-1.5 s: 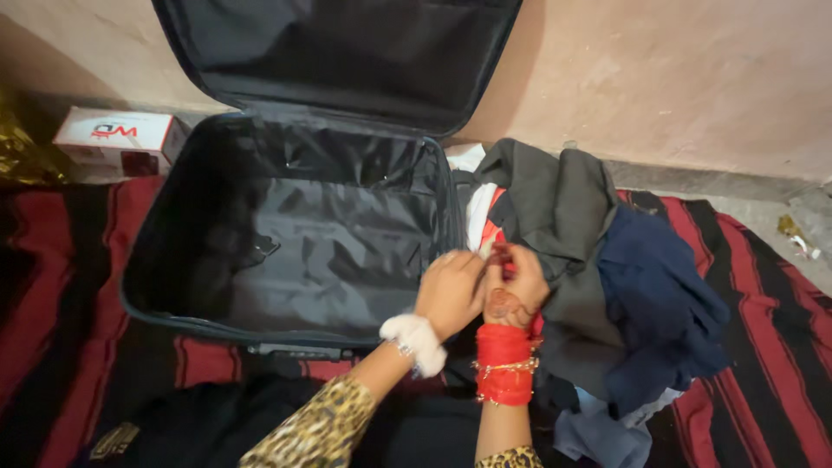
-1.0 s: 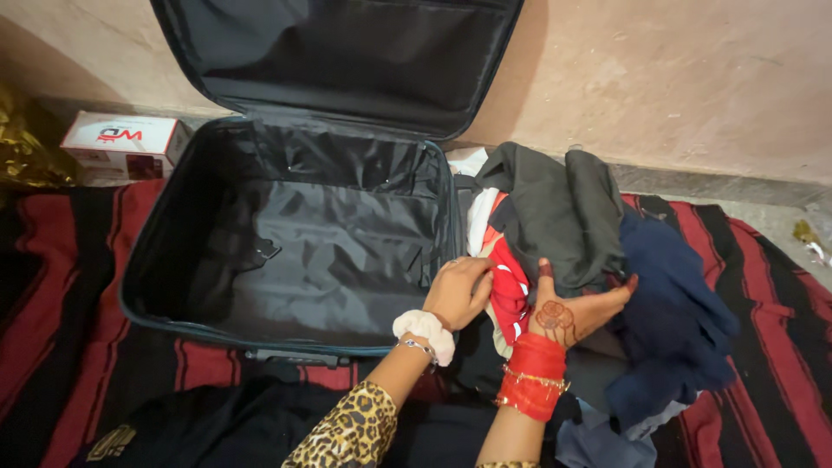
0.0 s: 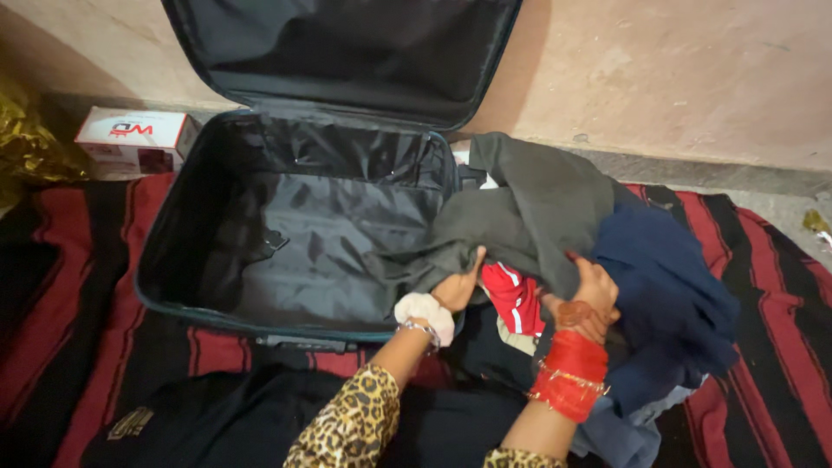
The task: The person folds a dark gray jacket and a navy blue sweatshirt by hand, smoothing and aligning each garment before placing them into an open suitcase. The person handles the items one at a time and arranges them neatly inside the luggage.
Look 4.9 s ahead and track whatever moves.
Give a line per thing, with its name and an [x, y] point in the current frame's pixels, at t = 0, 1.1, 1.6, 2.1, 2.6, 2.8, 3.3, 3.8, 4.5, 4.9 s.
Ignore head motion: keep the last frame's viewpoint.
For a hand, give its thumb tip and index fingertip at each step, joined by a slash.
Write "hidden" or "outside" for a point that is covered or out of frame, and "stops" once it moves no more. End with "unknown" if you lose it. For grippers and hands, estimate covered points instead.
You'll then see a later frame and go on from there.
dark gray trouser-like garment: [520, 218] [454, 237] [452, 244] [449, 245] [463, 253] [462, 257] [462, 258] [475, 271] [463, 270] [481, 273]
left hand: [472, 266]/[484, 241] [381, 285]/[360, 255] [436, 323]/[428, 268] [421, 295]/[428, 285] [416, 284]/[418, 273] [411, 279]/[412, 273] [434, 274]/[410, 283] [416, 278]/[409, 255] [456, 359]/[456, 355] [466, 417]/[464, 407]
right hand: [541, 292]/[568, 255] [529, 259]/[562, 244] [534, 243]/[539, 248] [487, 248]/[557, 210] [618, 291]/[625, 278] [690, 323]/[732, 328] [557, 254]/[566, 248] [612, 246]/[601, 227] [481, 227]/[475, 232] [528, 246]/[519, 242]

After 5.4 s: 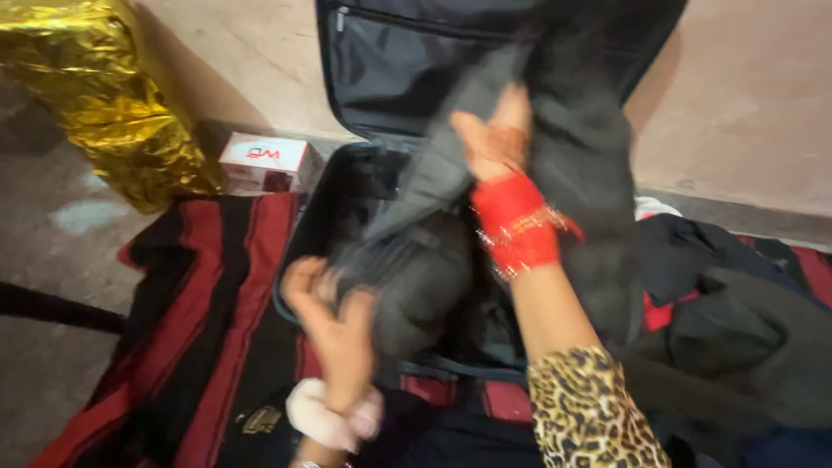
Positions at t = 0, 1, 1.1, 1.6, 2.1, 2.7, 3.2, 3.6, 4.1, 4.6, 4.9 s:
dark gray trouser-like garment: [546, 189] [400, 260] [400, 260] [416, 266] [424, 271] [422, 265] [430, 268] [430, 266] [427, 247] [419, 228] [406, 239]
left hand: [366, 293]/[317, 260] [398, 296]/[400, 281] [403, 310]/[402, 287] [403, 318]/[403, 299] [402, 322]/[398, 302] [470, 291]/[466, 268] [453, 310]/[458, 288] [451, 313]/[458, 291] [455, 277]/[454, 271] [454, 259]/[448, 238] [447, 270]/[447, 265]
right hand: [462, 123]/[511, 92] [597, 306]/[624, 280] [601, 308]/[626, 262] [588, 307]/[588, 280] [612, 297]/[625, 285] [677, 348]/[718, 338] [648, 298]/[704, 280] [668, 305]/[678, 298] [743, 243]/[747, 250] [625, 279]/[630, 276] [467, 340]/[470, 316]

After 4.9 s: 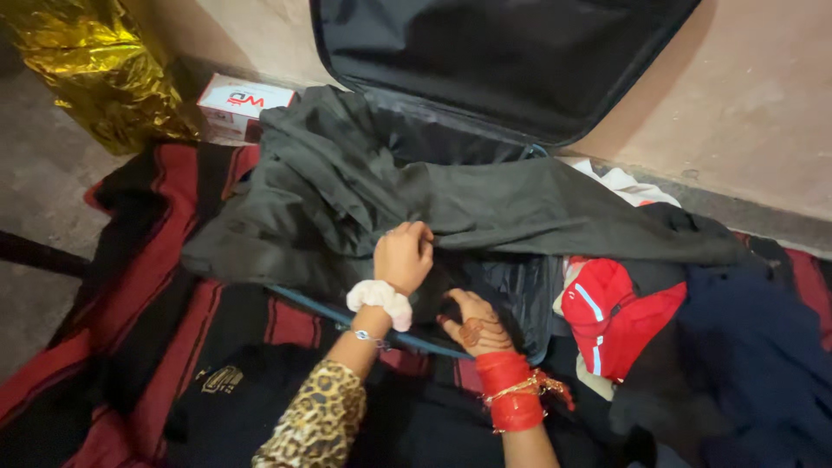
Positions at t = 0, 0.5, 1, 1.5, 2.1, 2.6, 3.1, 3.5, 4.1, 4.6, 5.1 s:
dark gray trouser-like garment: [383, 205] [414, 219] [409, 221] [399, 217] [421, 226] [427, 235] [425, 235] [428, 246] [436, 243] stops
left hand: [425, 242]/[426, 237] [304, 254]/[288, 227] [301, 251]/[291, 237] [295, 256]/[289, 240] [289, 250]/[282, 235] [286, 253]/[279, 231] [239, 271]/[255, 228] [157, 253]/[164, 230] [295, 265]/[300, 255] [342, 269]/[334, 276] [349, 273]/[343, 268]
right hand: [440, 316]/[445, 292] [444, 330]/[449, 303] [395, 315]/[408, 293] [411, 302]/[425, 271] [677, 320]/[695, 310] [587, 321]/[617, 291] [642, 341]/[631, 312] [768, 393]/[823, 389] [623, 348]/[655, 338] [691, 395]/[762, 399] [580, 295]/[587, 284]

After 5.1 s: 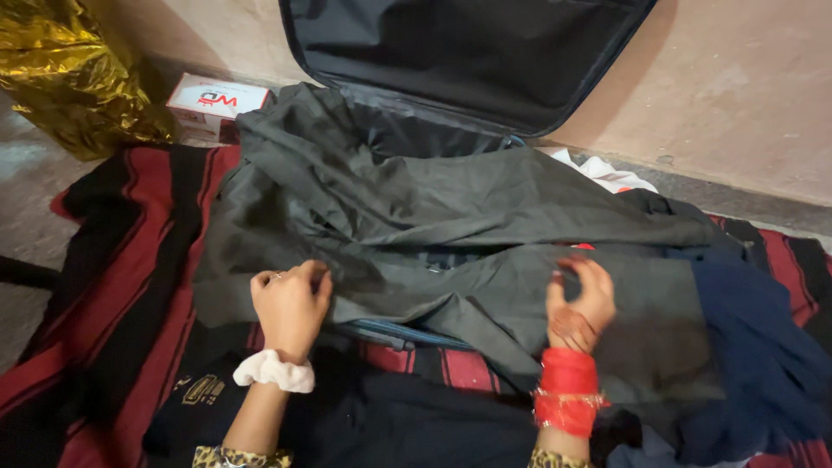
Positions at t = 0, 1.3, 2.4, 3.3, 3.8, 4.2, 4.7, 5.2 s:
dark gray trouser-like garment: [416, 234] [431, 216] [433, 231] [422, 231] [434, 227] [362, 213] [335, 198] [393, 194]
left hand: [327, 272]/[321, 267] [422, 243]/[428, 226] [449, 259]/[449, 253] [220, 243]/[231, 257] [254, 268]/[256, 274] [143, 216]/[139, 224] [80, 227]/[63, 224] [281, 206]/[274, 190]
right hand: [559, 278]/[565, 267] [667, 244]/[668, 225] [656, 218]/[685, 206] [309, 102]/[312, 86] [310, 114]/[306, 107] [316, 65]/[314, 62] [263, 80]/[231, 34] [404, 262]/[395, 238]

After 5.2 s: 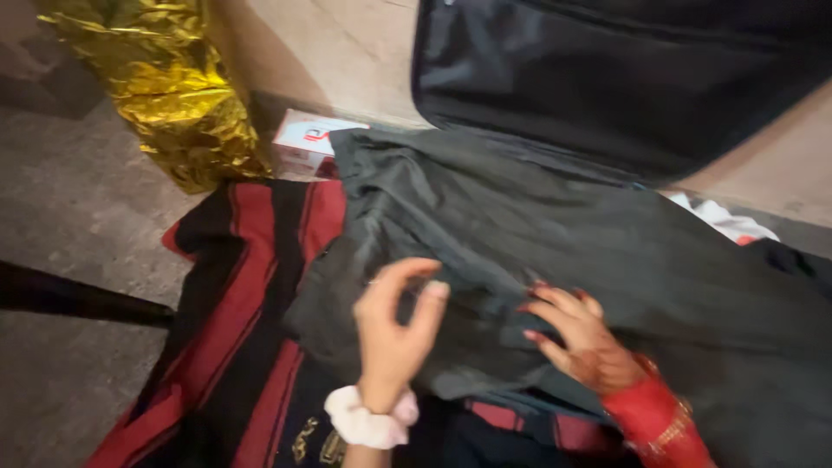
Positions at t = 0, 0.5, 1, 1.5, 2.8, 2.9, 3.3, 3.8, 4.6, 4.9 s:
dark gray trouser-like garment: [520, 260] [534, 285] [563, 292] [550, 283] [593, 305] [598, 306] [567, 304] [570, 304] [522, 268] [516, 268]
left hand: [435, 290]/[428, 272] [527, 395]/[518, 359] [535, 403]/[537, 394] [648, 446]/[649, 416] [562, 415]/[587, 385] [553, 397]/[574, 373] outside/[590, 455] [688, 399]/[694, 372] [623, 330]/[600, 322] [613, 377]/[563, 320]
right hand: [532, 337]/[524, 310] [694, 374]/[711, 367] [633, 458]/[627, 433] [723, 437]/[743, 449] outside outside outside outside [717, 380]/[711, 374] [694, 384]/[707, 379]

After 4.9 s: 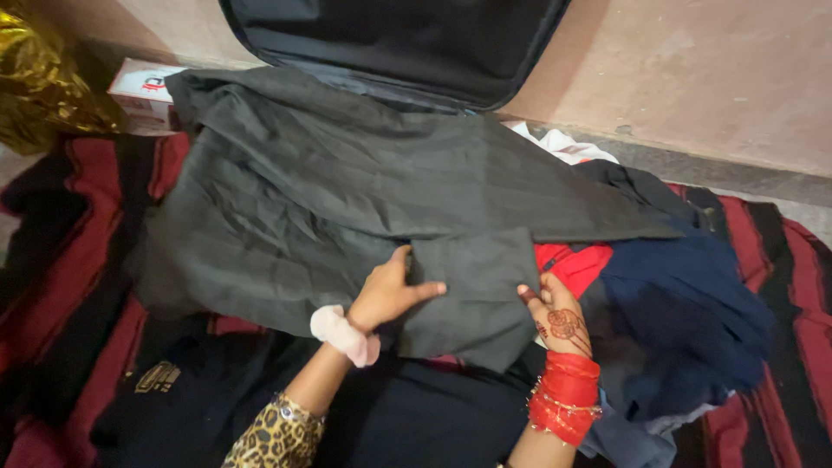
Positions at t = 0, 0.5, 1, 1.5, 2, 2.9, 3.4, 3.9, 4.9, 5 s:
dark gray trouser-like garment: [370, 208] [371, 214] [372, 214] [366, 218] [339, 205] [349, 211] [351, 210] [357, 213] [299, 195] [294, 192]
left hand: [441, 290]/[405, 248] [437, 305]/[403, 245] [407, 286]/[415, 251] [421, 286]/[415, 264] [357, 297]/[400, 303] [350, 320]/[382, 310] [357, 335]/[377, 319] [220, 288]/[243, 293] [177, 275]/[240, 257] [144, 305]/[207, 276]
right hand: [520, 290]/[537, 286] [523, 284]/[544, 284] [495, 316]/[507, 290] [504, 291]/[509, 261] [364, 261]/[376, 220] [426, 283]/[405, 268] [420, 279]/[435, 254] [399, 299]/[422, 254] [162, 266]/[209, 167] [111, 256]/[134, 156]

